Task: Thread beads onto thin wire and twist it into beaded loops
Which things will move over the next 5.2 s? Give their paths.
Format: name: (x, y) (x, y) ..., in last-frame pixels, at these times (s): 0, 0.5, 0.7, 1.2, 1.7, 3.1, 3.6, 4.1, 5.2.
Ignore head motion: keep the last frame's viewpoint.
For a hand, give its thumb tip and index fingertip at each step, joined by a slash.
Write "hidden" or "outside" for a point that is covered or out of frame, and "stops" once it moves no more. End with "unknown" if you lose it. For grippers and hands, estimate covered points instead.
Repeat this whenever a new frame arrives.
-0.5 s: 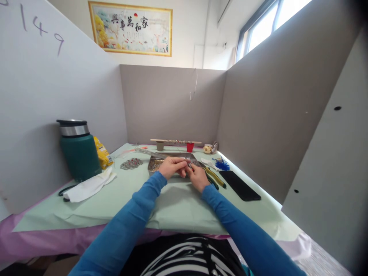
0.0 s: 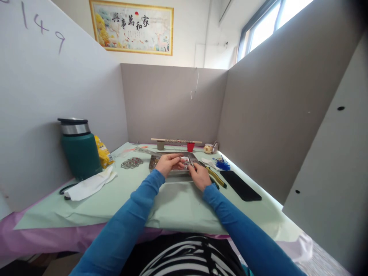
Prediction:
small black-handled pliers: (192, 165) (189, 168) (189, 167) (190, 168) (189, 167) (188, 167) (188, 167) (190, 167) (185, 185)
yellow and green cutters: (214, 176) (214, 176) (214, 176) (214, 176) (214, 176) (214, 176) (214, 176) (214, 176) (208, 168)
left hand: (182, 159)/(184, 156) (182, 164)/(182, 158) (182, 164)/(181, 158) (184, 164)/(182, 161) (182, 164)/(181, 163) (181, 163)/(181, 160) (181, 164)/(183, 160) (179, 163)/(181, 162) (179, 158)/(175, 157)
right hand: (189, 165)/(190, 172) (189, 169)/(188, 169) (189, 170)/(188, 169) (189, 169)/(188, 169) (189, 168)/(189, 169) (188, 169)/(187, 170) (187, 170)/(187, 170) (189, 168)/(189, 169) (205, 167)/(209, 166)

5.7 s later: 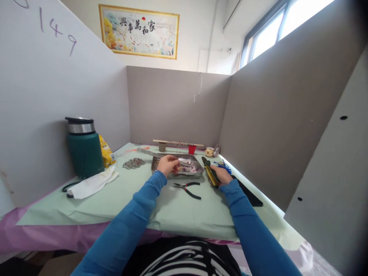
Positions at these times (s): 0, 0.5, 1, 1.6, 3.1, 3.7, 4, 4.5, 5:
yellow and green cutters: (210, 172) (210, 168) (204, 163) (195, 170) (189, 174) (188, 175) (189, 175) (188, 175) hidden
right hand: (209, 166)/(206, 170) (212, 171)/(208, 164) (203, 172)/(206, 155) (193, 178)/(189, 172) (188, 182)/(185, 177) stops

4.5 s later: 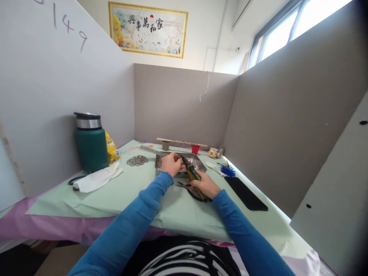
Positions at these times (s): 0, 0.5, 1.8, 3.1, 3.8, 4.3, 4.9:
small black-handled pliers: (187, 187) (187, 187) (189, 185) (206, 162) (201, 168) (204, 165) (204, 164)
yellow and green cutters: (193, 175) hidden (225, 186) stops
thin beaded wire piece: (181, 158) (181, 158) (182, 160) (193, 165) (189, 164) stops
left hand: (180, 160)/(181, 159) (181, 159)/(182, 159) (183, 160)/(181, 157) (194, 169)/(192, 166) (186, 161)/(184, 160) (181, 157)/(182, 157) (186, 158)/(185, 159)

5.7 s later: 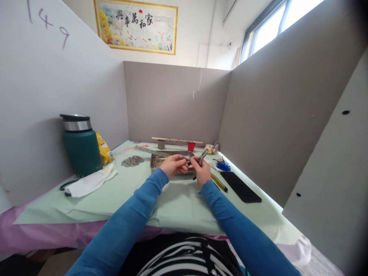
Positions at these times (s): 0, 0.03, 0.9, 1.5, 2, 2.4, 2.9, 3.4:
small black-handled pliers: (200, 161) (200, 161) (200, 160) (203, 161) (191, 169) (192, 170) (190, 173) (187, 175)
thin beaded wire piece: (188, 160) (188, 160) (189, 159) (188, 162) (179, 153) (171, 149) (167, 150) hidden
left hand: (188, 161)/(187, 160) (188, 161)/(188, 160) (189, 162)/(192, 155) (189, 164)/(186, 161) (182, 153)/(183, 154) (171, 150)/(173, 151) (165, 151)/(168, 151) (125, 172)/(130, 171)
right hand: (192, 159)/(191, 160) (192, 158)/(192, 160) (193, 158)/(192, 159) (193, 158)/(195, 161) (190, 162)/(187, 166) (189, 165)/(186, 168) (188, 167)/(185, 169) (181, 172)/(180, 175)

